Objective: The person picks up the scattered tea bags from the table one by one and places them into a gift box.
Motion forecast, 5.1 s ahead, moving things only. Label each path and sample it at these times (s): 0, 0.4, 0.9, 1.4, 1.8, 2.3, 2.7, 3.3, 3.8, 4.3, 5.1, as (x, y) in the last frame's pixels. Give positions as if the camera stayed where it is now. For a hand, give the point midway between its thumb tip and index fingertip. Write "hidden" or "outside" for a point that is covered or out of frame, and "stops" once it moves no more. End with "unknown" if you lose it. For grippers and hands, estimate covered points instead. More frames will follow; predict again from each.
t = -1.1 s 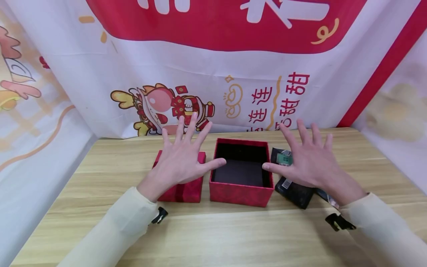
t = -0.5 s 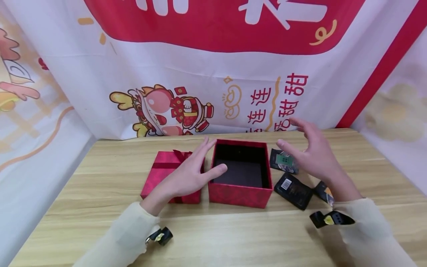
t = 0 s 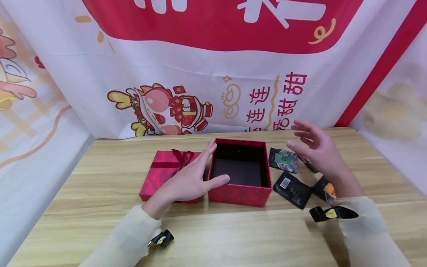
green-label tea bag: (284, 160) (284, 160) (284, 160) (283, 159) (283, 159) (283, 159) (285, 149) (283, 136) (259, 141) (243, 153) (239, 162)
right hand: (287, 130) (283, 139) (280, 152) (278, 156) (278, 158) (278, 158) (280, 148) (279, 134) (255, 141) (239, 152) (236, 160)

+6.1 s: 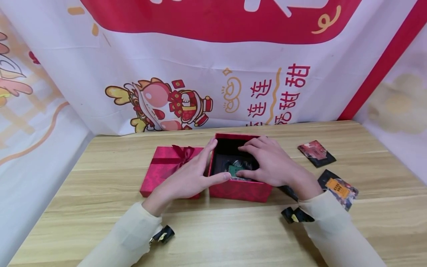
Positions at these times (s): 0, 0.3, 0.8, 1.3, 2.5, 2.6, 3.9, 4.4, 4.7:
red patterned tea bag: (316, 153) (316, 153) (316, 153) (316, 153) (306, 152) (307, 152) (305, 143) (298, 137) (293, 135)
right hand: (235, 161) (240, 146) (284, 125) (301, 137) (299, 150) (301, 151) (296, 143) (289, 138) (283, 136)

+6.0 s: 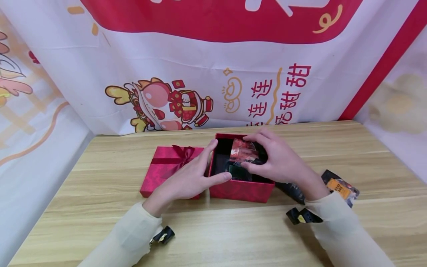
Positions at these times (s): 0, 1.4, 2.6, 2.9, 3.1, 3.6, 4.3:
red patterned tea bag: (248, 151) (242, 162) (243, 172) stops
black tea bag with barcode: (292, 191) (292, 191) (292, 191) (292, 191) (296, 183) stops
right hand: (240, 152) (237, 159) (291, 156) (288, 170) (285, 179) (284, 181) (288, 184)

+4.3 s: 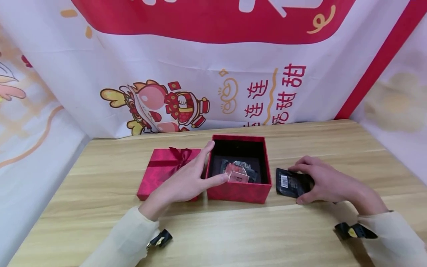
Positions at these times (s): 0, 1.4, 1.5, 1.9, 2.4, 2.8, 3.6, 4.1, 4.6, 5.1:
black tea bag with barcode: (294, 183) (295, 184) (294, 185) (293, 185) (293, 176) (292, 166) (268, 154) (246, 154) (240, 162) (241, 164)
right hand: (285, 184) (285, 186) (283, 186) (281, 186) (279, 177) (279, 167) (257, 152) (237, 153) (231, 159) (232, 161)

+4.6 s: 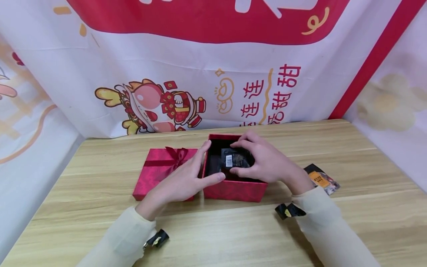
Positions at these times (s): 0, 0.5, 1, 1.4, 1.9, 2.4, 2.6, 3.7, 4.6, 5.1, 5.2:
orange-label tea bag: (321, 179) (321, 179) (321, 179) (321, 179) (321, 179) (321, 179) (321, 179) (313, 182) (304, 179) (302, 177) (301, 177)
right hand: (228, 158) (228, 160) (229, 160) (228, 158) (245, 145) (283, 143) (296, 147) (298, 174) (302, 181) (300, 177) (300, 178)

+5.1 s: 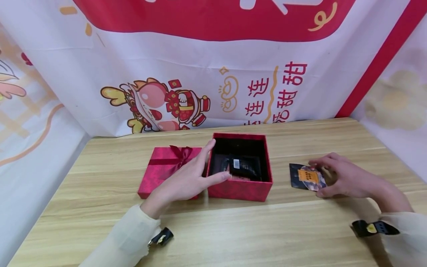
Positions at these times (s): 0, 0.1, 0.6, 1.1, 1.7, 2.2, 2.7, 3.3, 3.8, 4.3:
orange-label tea bag: (308, 177) (307, 177) (307, 176) (308, 176) (306, 177) (306, 177) (304, 163) (295, 144) (266, 141) (241, 154)
right hand: (306, 177) (306, 177) (304, 176) (304, 177) (302, 175) (301, 175) (301, 165) (291, 147) (261, 143) (239, 155)

